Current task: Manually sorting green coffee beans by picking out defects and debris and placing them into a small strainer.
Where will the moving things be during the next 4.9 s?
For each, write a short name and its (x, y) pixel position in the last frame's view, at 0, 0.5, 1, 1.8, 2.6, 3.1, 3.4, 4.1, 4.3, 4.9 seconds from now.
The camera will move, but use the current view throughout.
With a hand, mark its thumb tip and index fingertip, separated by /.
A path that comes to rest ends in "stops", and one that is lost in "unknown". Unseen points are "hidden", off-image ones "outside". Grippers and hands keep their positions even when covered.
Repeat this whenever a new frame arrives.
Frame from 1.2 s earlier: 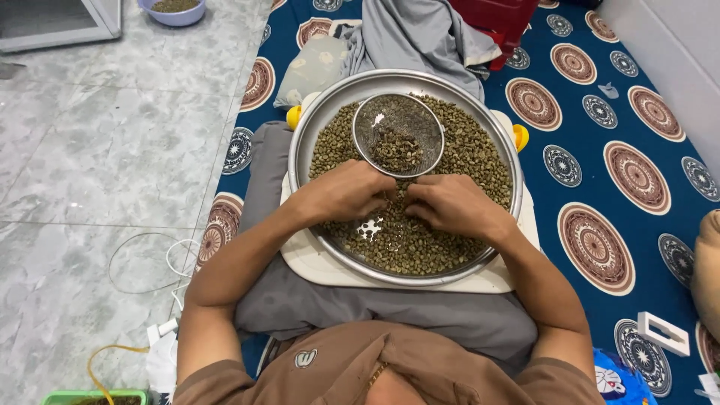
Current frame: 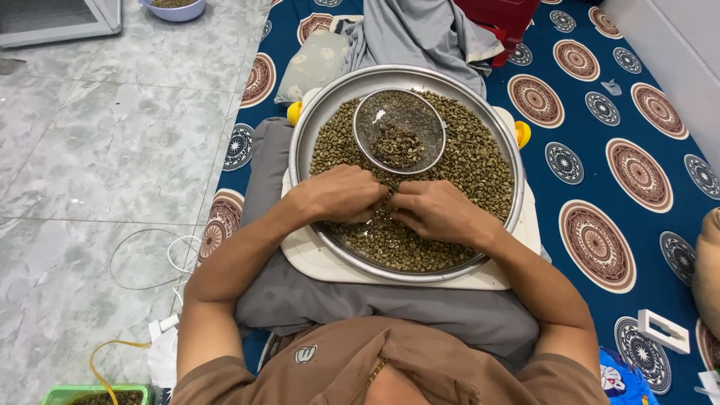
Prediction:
left hand: (369, 208)/(365, 211) (394, 168)/(398, 168) (370, 160)/(409, 136) (357, 196)/(363, 201) (389, 138)/(401, 129) (353, 230)/(359, 220) (377, 207)/(377, 211) (371, 222)/(378, 226) (365, 223)/(369, 227) (366, 215)/(373, 214)
right hand: (400, 214)/(397, 211) (403, 207)/(406, 204) (405, 217)/(402, 210) (393, 219)/(395, 216) (379, 231)/(380, 229) (385, 227)/(390, 226) (403, 220)/(406, 219) (395, 216)/(396, 215) (395, 222)/(396, 217) (392, 217)/(396, 218)

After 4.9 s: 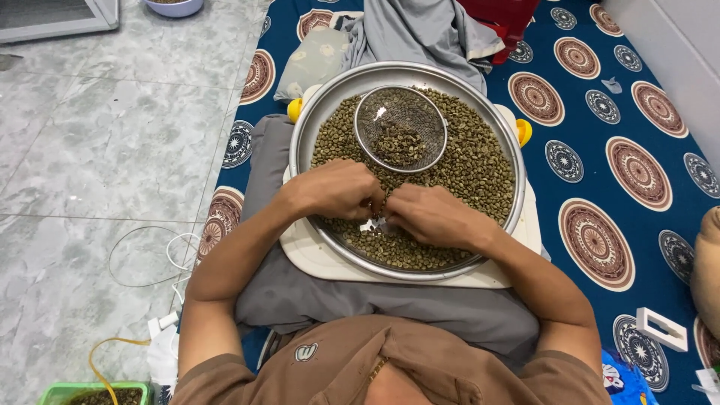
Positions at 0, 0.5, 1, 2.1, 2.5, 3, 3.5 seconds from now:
left hand: (368, 215)/(374, 213) (382, 195)/(385, 198) (356, 203)/(358, 209) (381, 169)/(381, 173) (369, 222)/(373, 229) (390, 138)/(391, 135) (355, 212)/(357, 214)
right hand: (393, 216)/(397, 218) (395, 232)/(398, 230) (414, 162)/(412, 152) (385, 219)/(392, 216) (415, 152)/(414, 143) (385, 225)/(387, 221) (410, 157)/(408, 148)

